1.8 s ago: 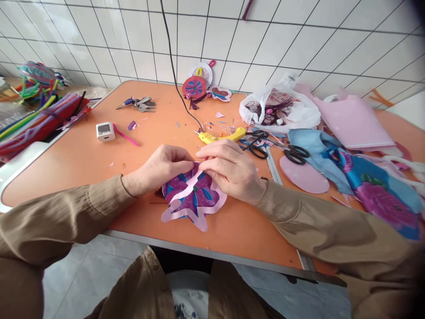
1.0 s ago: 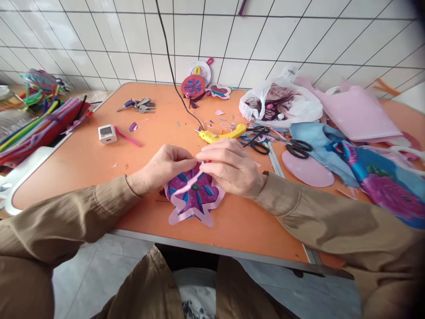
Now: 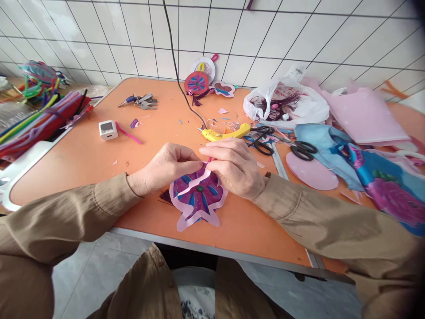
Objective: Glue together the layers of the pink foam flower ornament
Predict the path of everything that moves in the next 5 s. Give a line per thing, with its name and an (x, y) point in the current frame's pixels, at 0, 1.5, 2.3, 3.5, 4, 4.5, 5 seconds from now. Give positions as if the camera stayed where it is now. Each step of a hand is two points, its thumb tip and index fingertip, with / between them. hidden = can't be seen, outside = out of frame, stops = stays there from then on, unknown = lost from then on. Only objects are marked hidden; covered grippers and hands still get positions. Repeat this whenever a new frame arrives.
pink foam flower ornament with purple fabric and tassel: (198, 191) (196, 196) (195, 196) (198, 185) (198, 174) (204, 173) (212, 161)
left hand: (202, 167)/(198, 176) (202, 172)/(198, 179) (202, 171)/(197, 179) (209, 162)/(202, 169) (201, 149)/(196, 159) (211, 149)/(203, 163) (224, 139)/(213, 154)
right hand: (207, 163)/(206, 169) (205, 169)/(204, 171) (206, 175)/(206, 176) (209, 161)/(208, 147) (208, 157)/(215, 164) (217, 148)/(215, 149) (227, 136)/(221, 140)

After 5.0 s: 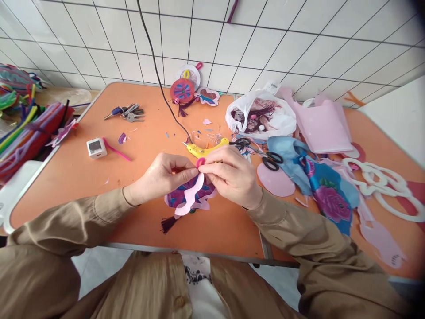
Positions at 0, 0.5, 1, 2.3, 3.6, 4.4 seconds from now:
pink foam flower ornament with purple fabric and tassel: (191, 190) (192, 182) (194, 186) (193, 181) (192, 179) (191, 175)
left hand: (200, 171)/(193, 181) (202, 161)/(189, 174) (202, 161)/(192, 176) (203, 161)/(191, 174) (201, 160)/(192, 172) (203, 156)/(193, 167)
right hand: (203, 168)/(198, 173) (207, 162)/(201, 169) (210, 167)/(206, 172) (209, 164)/(207, 170) (210, 163)/(207, 168) (205, 162)/(202, 160)

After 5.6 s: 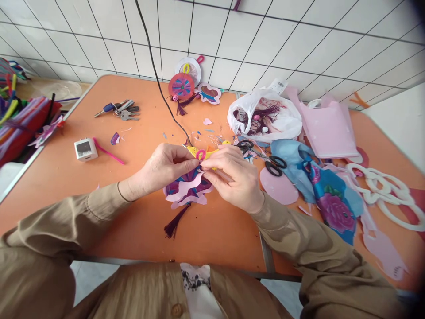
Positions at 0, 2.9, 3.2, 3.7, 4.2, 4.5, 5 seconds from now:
pink foam flower ornament with purple fabric and tassel: (188, 184) (196, 192) (197, 185) (193, 177) (196, 177) (199, 181) (201, 184)
left hand: (201, 163)/(191, 174) (179, 139)/(169, 149) (199, 172)/(189, 180) (200, 163)/(187, 176) (201, 163)/(201, 152) (204, 173)/(216, 173) (203, 180)/(198, 187)
right hand: (205, 170)/(203, 171) (206, 172)/(202, 174) (210, 166)/(206, 166) (212, 166)/(209, 168) (209, 169)/(207, 173) (208, 169)/(206, 174) (208, 170)/(201, 179)

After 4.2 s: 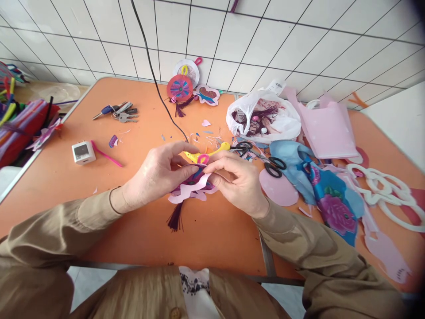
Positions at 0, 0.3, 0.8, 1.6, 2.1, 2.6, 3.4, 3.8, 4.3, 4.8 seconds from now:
pink foam flower ornament with purple fabric and tassel: (194, 180) (197, 184) (200, 187) (195, 184) (194, 185) (190, 182) (186, 184) (187, 184) (199, 178) (198, 177)
left hand: (200, 166)/(199, 154) (202, 176)/(214, 176) (201, 183)/(196, 191) (201, 176)/(195, 179) (198, 172)/(195, 178) (193, 166)/(194, 176) (172, 141)/(174, 146) (173, 143)/(173, 155) (192, 173)/(195, 134) (202, 169)/(199, 148)
right hand: (208, 171)/(205, 176) (206, 172)/(204, 177) (206, 173)/(200, 182) (206, 173)/(202, 174) (205, 179)/(204, 185) (205, 181)/(205, 186) (201, 174)/(201, 178) (202, 172)/(202, 175) (204, 165)/(206, 158) (203, 165)/(203, 166)

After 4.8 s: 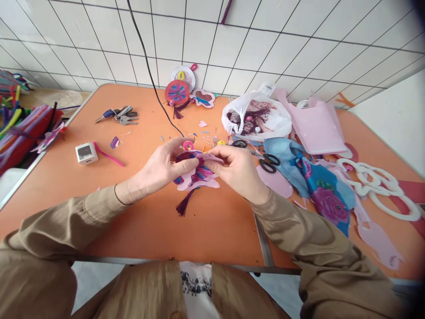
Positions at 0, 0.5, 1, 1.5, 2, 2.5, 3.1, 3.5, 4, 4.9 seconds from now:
pink foam flower ornament with purple fabric and tassel: (196, 172) (197, 173) (202, 163) (195, 168) (192, 171) (192, 183) (195, 176) (194, 175) (194, 182) (191, 197)
left hand: (200, 163)/(196, 145) (191, 164)/(196, 165) (192, 155)/(193, 151) (188, 146)/(195, 144) (188, 149)/(182, 159) (193, 152)/(182, 169) (179, 148)/(177, 167) (172, 147)/(175, 164) (162, 145)/(173, 171) (191, 162)/(179, 179)
right hand: (200, 160)/(201, 162) (203, 160)/(204, 163) (212, 149)/(215, 156) (209, 154)/(209, 162) (204, 159)/(206, 166) (201, 161)/(217, 174) (206, 155)/(218, 170) (203, 159)/(216, 171) (205, 157)/(216, 170) (201, 173)/(210, 183)

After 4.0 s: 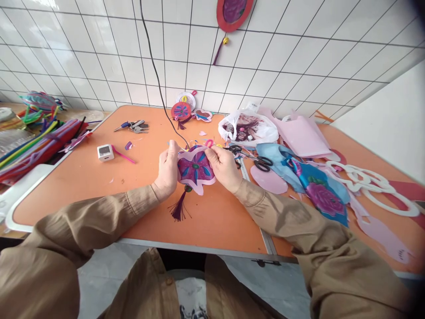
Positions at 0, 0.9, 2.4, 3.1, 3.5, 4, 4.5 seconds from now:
pink foam flower ornament with purple fabric and tassel: (196, 168) (193, 179) (187, 175) (185, 178) (185, 181) stops
left hand: (172, 134)/(178, 160) (193, 148)/(184, 165) (190, 143)/(179, 163) (195, 148)/(180, 164) (192, 150)/(181, 167) (196, 151)/(178, 166) (192, 147)/(180, 166)
right hand: (205, 146)/(215, 161) (202, 155)/(209, 170) (204, 163)/(204, 174) (197, 170)/(209, 179) (196, 177)/(207, 180) (193, 171)/(204, 178) (191, 173)/(204, 176)

